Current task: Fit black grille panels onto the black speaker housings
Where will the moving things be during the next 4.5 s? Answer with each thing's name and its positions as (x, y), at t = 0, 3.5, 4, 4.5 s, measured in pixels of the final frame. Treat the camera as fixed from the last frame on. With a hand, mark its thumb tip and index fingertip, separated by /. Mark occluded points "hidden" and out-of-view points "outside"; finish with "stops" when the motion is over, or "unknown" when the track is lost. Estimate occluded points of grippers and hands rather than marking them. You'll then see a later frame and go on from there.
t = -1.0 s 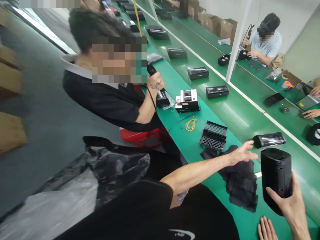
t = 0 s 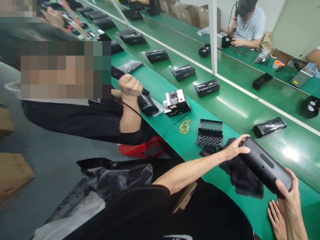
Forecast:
black perforated grille panel: (210, 140) (244, 157) (243, 153) (244, 159)
black mesh fabric sheet: hidden hidden (251, 171) (244, 161)
left hand: (251, 149)/(252, 135) (236, 157)/(230, 155) (248, 165)/(247, 165) (234, 153)/(231, 150)

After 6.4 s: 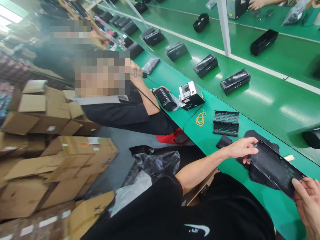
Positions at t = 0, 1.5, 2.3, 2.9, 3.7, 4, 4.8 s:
left hand: (261, 153)/(258, 148) (261, 155)/(261, 148) (263, 147)/(258, 149) (264, 146)/(258, 148) (266, 150)/(261, 152) (266, 152)/(262, 152) (263, 155)/(261, 151)

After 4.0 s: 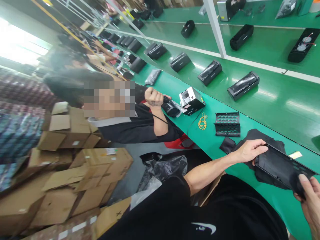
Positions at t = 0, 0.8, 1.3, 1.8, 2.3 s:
left hand: (270, 151)/(266, 151) (265, 154)/(265, 149) (267, 153)/(265, 149) (267, 153)/(265, 149) (270, 144)/(262, 148)
right hand: (298, 175)/(301, 179) (309, 174)/(305, 185) (308, 173)/(306, 185) (303, 176)/(304, 184) (305, 175)/(303, 183)

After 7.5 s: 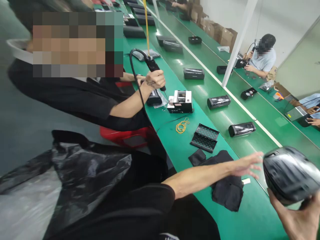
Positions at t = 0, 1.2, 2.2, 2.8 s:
black speaker housing: (291, 179) (251, 188) hidden hidden
black perforated grille panel: (294, 169) (251, 184) hidden hidden
left hand: (261, 160)/(267, 159) (250, 163)/(245, 162) (216, 190)/(214, 191) (222, 195)/(221, 192)
right hand: (276, 185)/(295, 173) (262, 194)/(263, 191) (247, 198)/(245, 205) (228, 200)/(225, 203)

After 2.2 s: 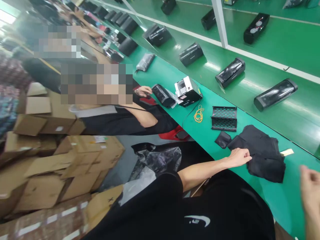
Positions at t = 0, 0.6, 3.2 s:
black perforated grille panel: (225, 112) (225, 112) (267, 134)
black mesh fabric sheet: (264, 163) (268, 164) (267, 147)
left hand: (251, 158)/(249, 159) (259, 162)/(257, 158) (253, 126)/(254, 125)
right hand: (288, 164)/(288, 169) (265, 166)/(264, 167) (276, 144)/(281, 140)

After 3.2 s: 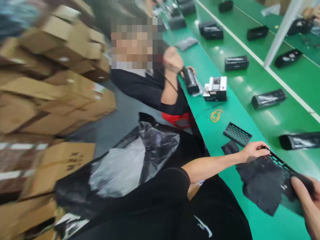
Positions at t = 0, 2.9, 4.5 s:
black perforated grille panel: (281, 167) (279, 200) (281, 199)
black mesh fabric sheet: (277, 179) (275, 200) (277, 199)
left hand: (272, 153)/(268, 151) (268, 180)/(271, 173) (268, 180)/(271, 173)
right hand: (289, 181)/(291, 178) (294, 216)/(298, 221) unknown

